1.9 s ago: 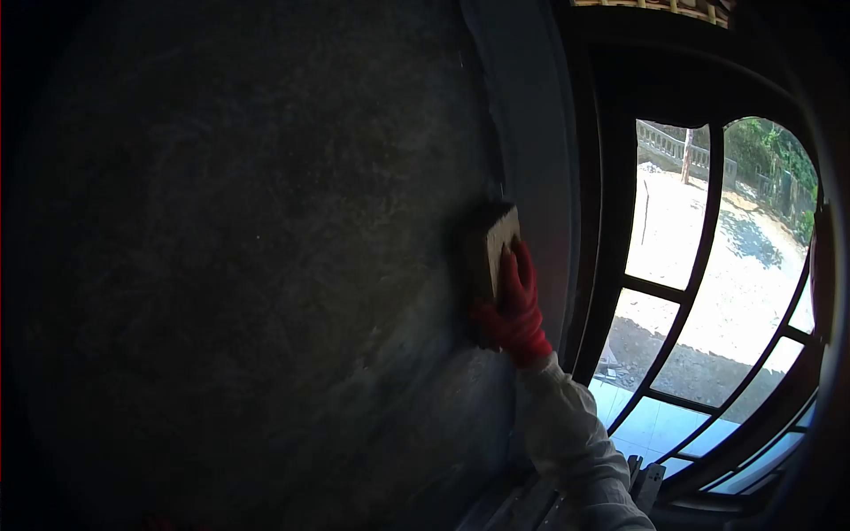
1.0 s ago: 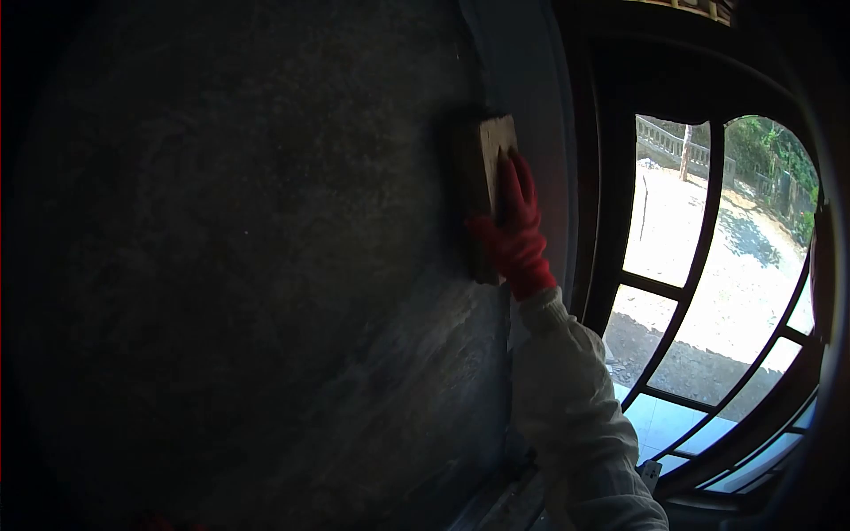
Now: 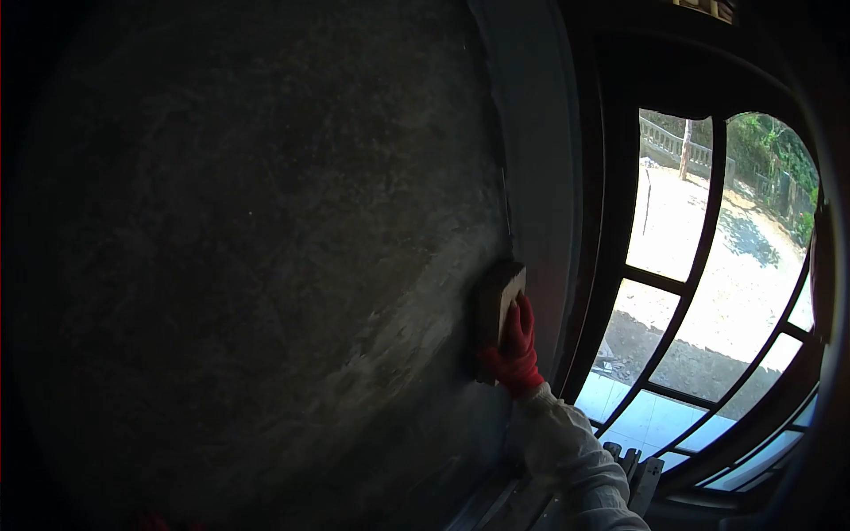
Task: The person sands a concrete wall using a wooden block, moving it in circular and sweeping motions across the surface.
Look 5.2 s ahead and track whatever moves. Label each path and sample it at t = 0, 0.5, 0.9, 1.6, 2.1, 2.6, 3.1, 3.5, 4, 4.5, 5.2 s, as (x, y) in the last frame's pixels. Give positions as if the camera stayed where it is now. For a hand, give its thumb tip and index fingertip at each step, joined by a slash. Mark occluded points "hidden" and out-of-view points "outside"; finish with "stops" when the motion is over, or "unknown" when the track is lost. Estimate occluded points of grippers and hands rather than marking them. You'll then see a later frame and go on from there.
wooden sanding block: (499, 316) (499, 340) (472, 225) (440, 244) (438, 410) (421, 438) (309, 311) (386, 457) (371, 461) (198, 421) (170, 470)
left hand: (191, 524)/(144, 504) (192, 520)/(148, 504) (183, 521)/(145, 506) (182, 522)/(143, 506) (187, 520)/(146, 502) (190, 520)/(151, 503) (193, 522)/(155, 507) outside/(157, 530) outside/(147, 526) outside outside
right hand: (474, 344)/(514, 296) (476, 360)/(513, 316) (450, 254)/(489, 189) (420, 281)/(457, 208) (417, 434)/(453, 395) (400, 454)/(435, 422) (288, 345)/(328, 273) (364, 474)/(393, 448) (355, 473)/(378, 447) (205, 439)/(180, 405) (189, 485)/(152, 467)

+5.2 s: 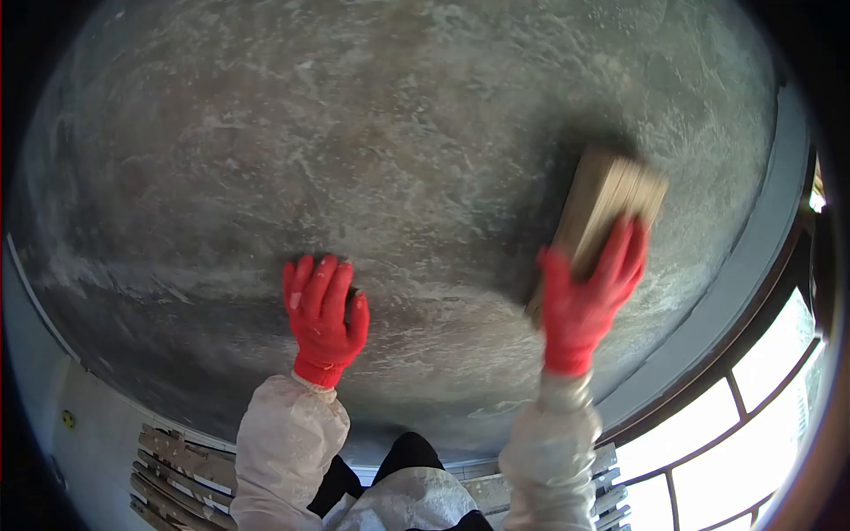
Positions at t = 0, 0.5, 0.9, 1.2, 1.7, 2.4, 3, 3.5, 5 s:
wooden sanding block: (599, 231) (554, 194) (461, 376) (496, 160) (410, 318) (363, 260) (361, 326) (336, 361) (219, 184)
left hand: (358, 293)/(343, 261) (352, 297)/(341, 264) (306, 370)/(283, 340) (310, 375)/(289, 345) (303, 417)/(279, 390) (326, 418)/(301, 390) (377, 415)/(335, 379) (366, 372)/(348, 354) (263, 245)/(192, 195)
right hand: (540, 253)/(619, 219) (490, 231)/(566, 175) (425, 383)/(463, 370) (434, 201)/(501, 123) (376, 344)/(400, 320) (324, 301)/(346, 259) (330, 355)/(346, 329) (358, 395)/(351, 371) (449, 408)/(450, 384)

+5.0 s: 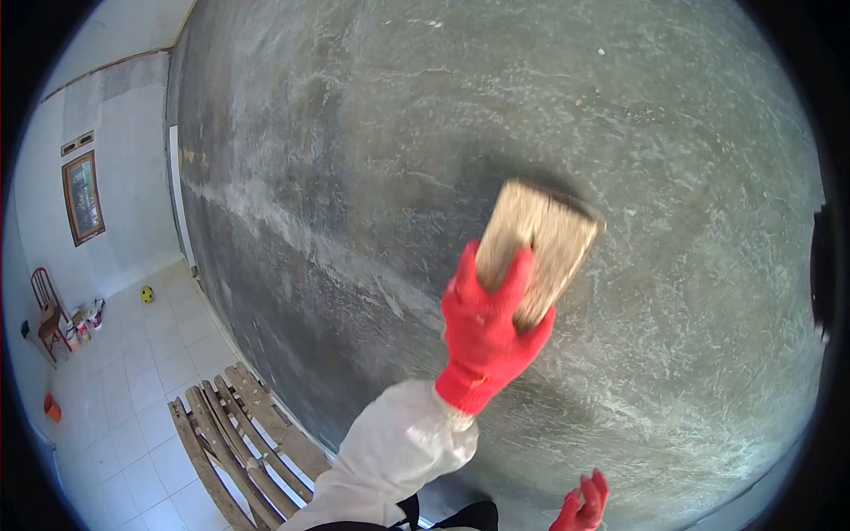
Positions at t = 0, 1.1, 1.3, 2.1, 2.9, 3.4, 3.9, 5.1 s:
wooden sanding block: (531, 263) (498, 279) (483, 300) (411, 385) (392, 239) (371, 329) (381, 358) (382, 344)
left hand: (534, 322)/(521, 266) (509, 327)/(494, 274) (497, 345)/(477, 300) (438, 398)/(406, 367) (414, 270)/(385, 221) (388, 353)/(370, 322) (393, 381)/(376, 352) (400, 348)/(369, 316)
right hand: (577, 492)/(586, 475) (597, 393)/(615, 375) (598, 394)/(614, 378) (582, 391)/(605, 379) (582, 395)/(609, 376) (546, 391)/(582, 372) (552, 391)/(588, 373) (576, 397)/(606, 378)

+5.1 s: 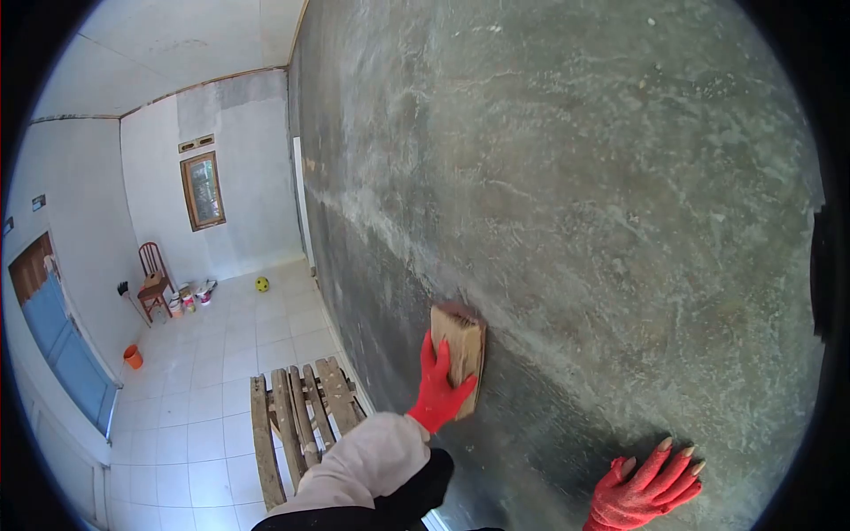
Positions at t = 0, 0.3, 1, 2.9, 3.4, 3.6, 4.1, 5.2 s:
wooden sanding block: (457, 358) (459, 240) (427, 217) (394, 192) (395, 195) (396, 198) (400, 206) (371, 181)
left hand: (476, 366)/(447, 327) (478, 267)/(447, 212) (443, 251)/(411, 206) (407, 214)/(385, 178) (414, 215)/(384, 178) unknown
right hand: (636, 455)/(675, 438) (635, 454)/(675, 438) (637, 456)/(677, 440) (555, 367)/(600, 353) (557, 378)/(601, 361) unknown

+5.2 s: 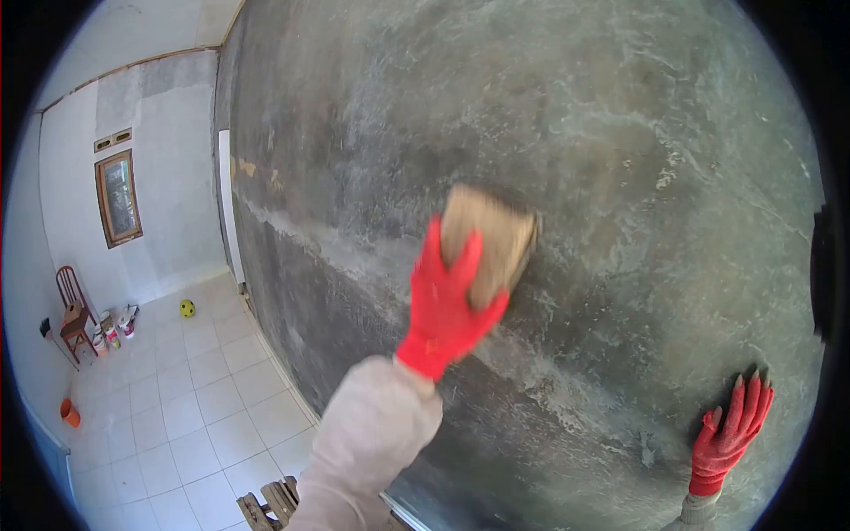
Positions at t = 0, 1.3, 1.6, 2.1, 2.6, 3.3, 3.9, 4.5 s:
wooden sanding block: (481, 255) (398, 261) (382, 343) (371, 207) (353, 265) (341, 259) (344, 337) (357, 366)
left hand: (496, 291)/(473, 229) (417, 279)/(385, 236) (402, 358)/(372, 326) (388, 223)/(359, 182) (367, 278)/(340, 243) (350, 260)/(319, 230) (355, 328)/(324, 309) (357, 349)/(334, 338)
right hand: (726, 403)/(746, 372) (723, 400)/(747, 370) (706, 398)/(734, 373) (701, 395)/(727, 369) (699, 395)/(726, 368) (705, 394)/(730, 370) (701, 394)/(728, 368) (735, 408)/(754, 385)

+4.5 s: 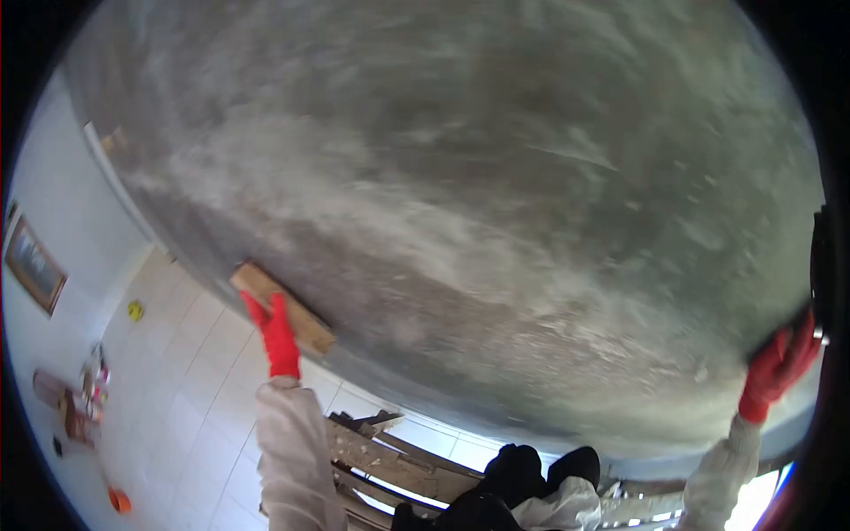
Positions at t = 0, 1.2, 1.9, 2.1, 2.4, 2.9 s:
wooden sanding block: (283, 309) (579, 520) hidden (770, 447) (785, 431) hidden
left hand: (273, 290)/(243, 286) outside/(507, 504) unknown

